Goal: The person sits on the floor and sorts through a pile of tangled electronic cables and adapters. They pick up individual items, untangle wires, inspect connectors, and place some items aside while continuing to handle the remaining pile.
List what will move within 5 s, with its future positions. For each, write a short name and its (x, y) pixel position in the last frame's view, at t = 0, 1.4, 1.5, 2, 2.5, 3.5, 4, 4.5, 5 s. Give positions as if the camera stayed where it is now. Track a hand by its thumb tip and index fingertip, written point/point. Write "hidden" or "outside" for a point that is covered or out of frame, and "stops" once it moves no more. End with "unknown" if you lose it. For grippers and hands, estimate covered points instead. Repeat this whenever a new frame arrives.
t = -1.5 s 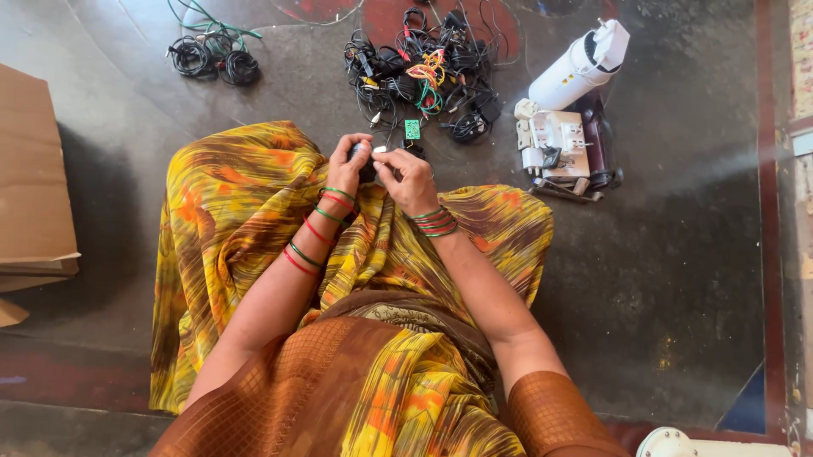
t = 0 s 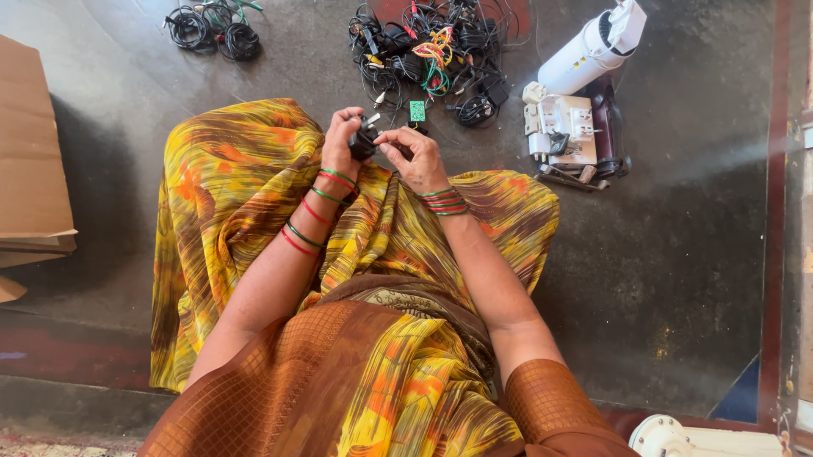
black power adapter with cord: (363, 141) (376, 151) (367, 145) (357, 137) (382, 153) (353, 136) (339, 128) (369, 155) (396, 171)
left hand: (352, 120)/(357, 111) (372, 134)/(377, 125) (361, 123)/(367, 114) (347, 119)/(349, 107) (378, 146)/(390, 129) (342, 116)/(343, 110) (322, 113)/(333, 105) (360, 139)/(378, 138) (406, 171)/(415, 162)
right hand: (383, 147)/(380, 141) (390, 145)/(387, 135) (384, 147)/(378, 132) (383, 147)/(372, 133) (405, 137)/(413, 134) (376, 155)/(369, 134) (410, 151)/(409, 148) (451, 124)/(457, 126) (415, 119)/(419, 119)

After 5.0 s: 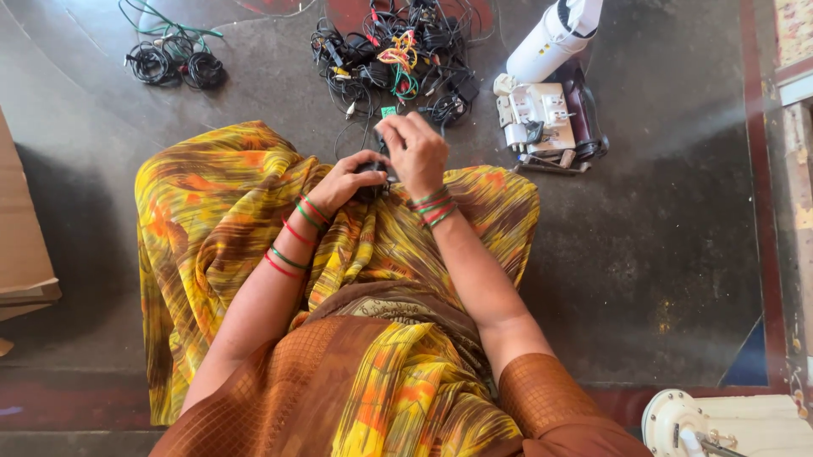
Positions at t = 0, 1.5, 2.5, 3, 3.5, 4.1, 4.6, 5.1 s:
black power adapter with cord: (371, 178) (374, 184) (353, 141) (345, 134) (348, 136) (348, 134) (348, 136) (350, 143)
left hand: (382, 176)/(390, 166) (382, 177)/(392, 166) (349, 110)/(358, 123) (330, 128)/(338, 120) (339, 139)/(339, 117) (340, 139)/(339, 118) (353, 146)/(343, 117) (358, 153)/(350, 123)
right hand: (381, 124)/(385, 124) (385, 140)/(394, 134) (361, 141)/(364, 134) (365, 145)/(363, 143) (376, 146)/(376, 146) (376, 145)/(379, 147) (378, 149)/(380, 147) (379, 156)/(385, 155)

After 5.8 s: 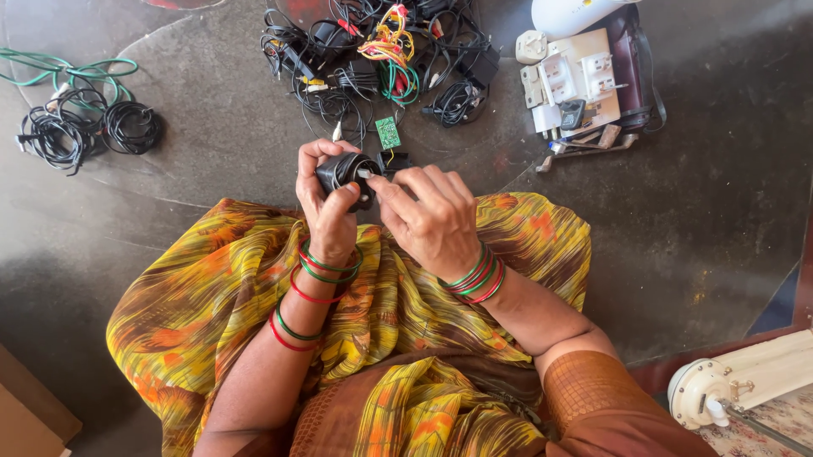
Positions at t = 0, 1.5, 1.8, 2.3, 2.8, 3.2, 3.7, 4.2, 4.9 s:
black power adapter with cord: (346, 176) (362, 193) (354, 184) (344, 177) (338, 174) (286, 159) outside (54, 87) (32, 98)
left hand: (350, 189)/(337, 151) (354, 171)/(369, 162) (345, 164)/(359, 153) (329, 155)/(348, 142) (332, 152)/(340, 140) (272, 132)/(271, 123) outside (43, 51)/outside (279, 76)/(268, 56)
right hand: (385, 194)/(371, 176) (378, 216)/(390, 191) (373, 203)/(377, 177) (372, 178)/(376, 164) (374, 185)/(378, 181) (368, 174)/(367, 157) (356, 189)/(354, 178) (353, 194)/(353, 185) (376, 144)/(376, 115)

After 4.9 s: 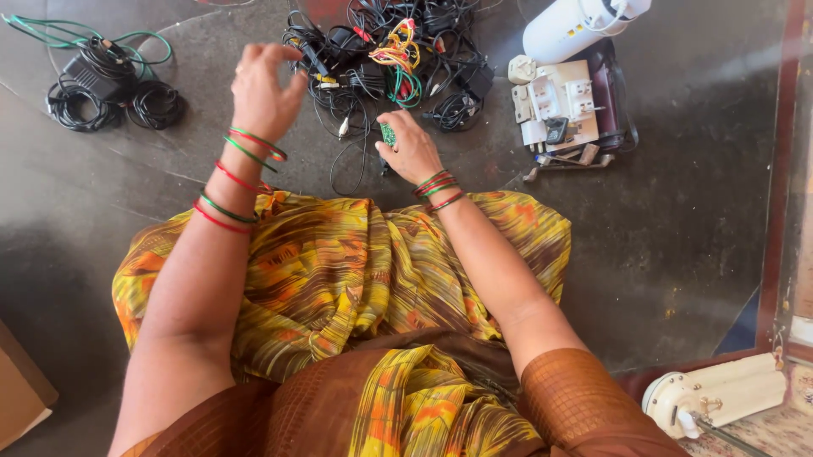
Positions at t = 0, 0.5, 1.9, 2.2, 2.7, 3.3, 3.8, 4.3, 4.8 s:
small black charger with green circuit board: (389, 143) (378, 136) (361, 119) (369, 117) (360, 115) (356, 106) (358, 118) (363, 109) (377, 109)
left hand: (300, 76)/(294, 59) (337, 128)/(331, 113) (364, 140)/(338, 90) (368, 147)/(362, 105) (366, 137)/(354, 88) (361, 123)/(349, 88) (359, 107)/(357, 88) (358, 114)/(357, 85) (352, 118)/(352, 86)
right hand: (379, 146)/(381, 121) (379, 147)/(377, 128) (380, 119)/(388, 115) (388, 116)/(400, 110) (373, 126)/(376, 123) (373, 123)/(375, 120) (358, 129)/(360, 120) (368, 130)/(377, 93) (379, 129)/(391, 85)

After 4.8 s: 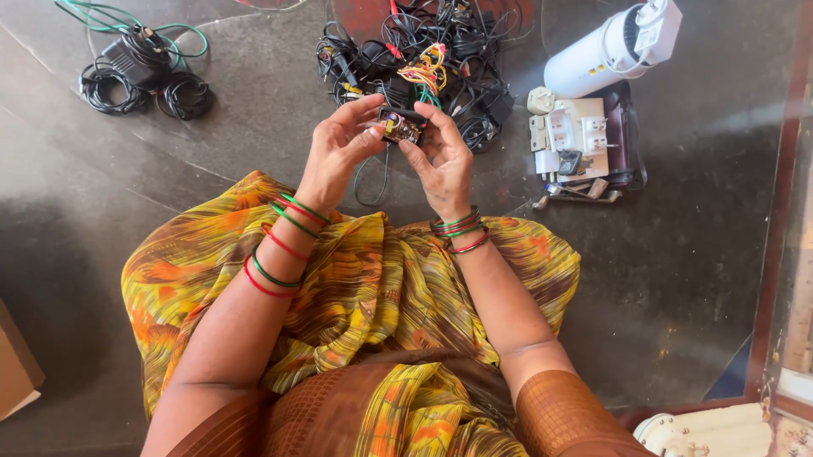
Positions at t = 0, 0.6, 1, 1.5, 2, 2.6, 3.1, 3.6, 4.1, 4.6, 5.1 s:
small black charger with green circuit board: (401, 124) (398, 130) (398, 132) (396, 135) (394, 132) (417, 136) (583, 278) (475, 159) (399, 121) stops
left hand: (378, 130)/(379, 99) (385, 144)/(381, 113) (385, 142)/(381, 113) (390, 148)/(388, 120) (386, 140)/(381, 119) (417, 145)/(407, 137) (579, 285)/(575, 265) (462, 161)/(458, 146) (383, 134)/(374, 111) stops
right hand: (401, 143)/(418, 103) (403, 143)/(418, 106) (408, 139)/(417, 108) (408, 140)/(410, 115) (414, 138)/(420, 112) (430, 169)/(435, 165) (573, 295)/(569, 295) (462, 180)/(453, 178) (380, 157)/(382, 158) (373, 166)/(371, 164) (404, 137)/(396, 139)

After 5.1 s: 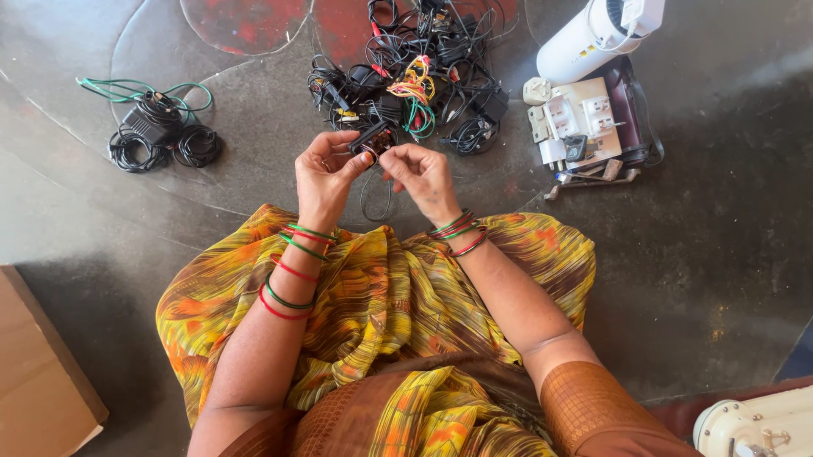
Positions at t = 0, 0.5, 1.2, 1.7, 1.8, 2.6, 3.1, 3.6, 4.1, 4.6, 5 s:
small black charger with green circuit board: (372, 142) (377, 144) (376, 179) (294, 113) (270, 113) (226, 101) stops
left hand: (369, 155)/(359, 134) (375, 160)/(367, 138) (367, 160)/(373, 142) (291, 109)/(283, 100) (264, 110)/(252, 106) (352, 138)/(354, 120) outside outside outside outside (444, 244)/(447, 214)
right hand: (386, 158)/(381, 161) (385, 162)/(382, 160) (395, 152)/(395, 146) (394, 154)/(397, 129) (395, 155)/(396, 131) (388, 155)/(386, 141) (379, 152)/(379, 141) (367, 163)/(369, 152) (365, 172)/(366, 162) (381, 148)/(383, 141) (397, 137)/(398, 134)

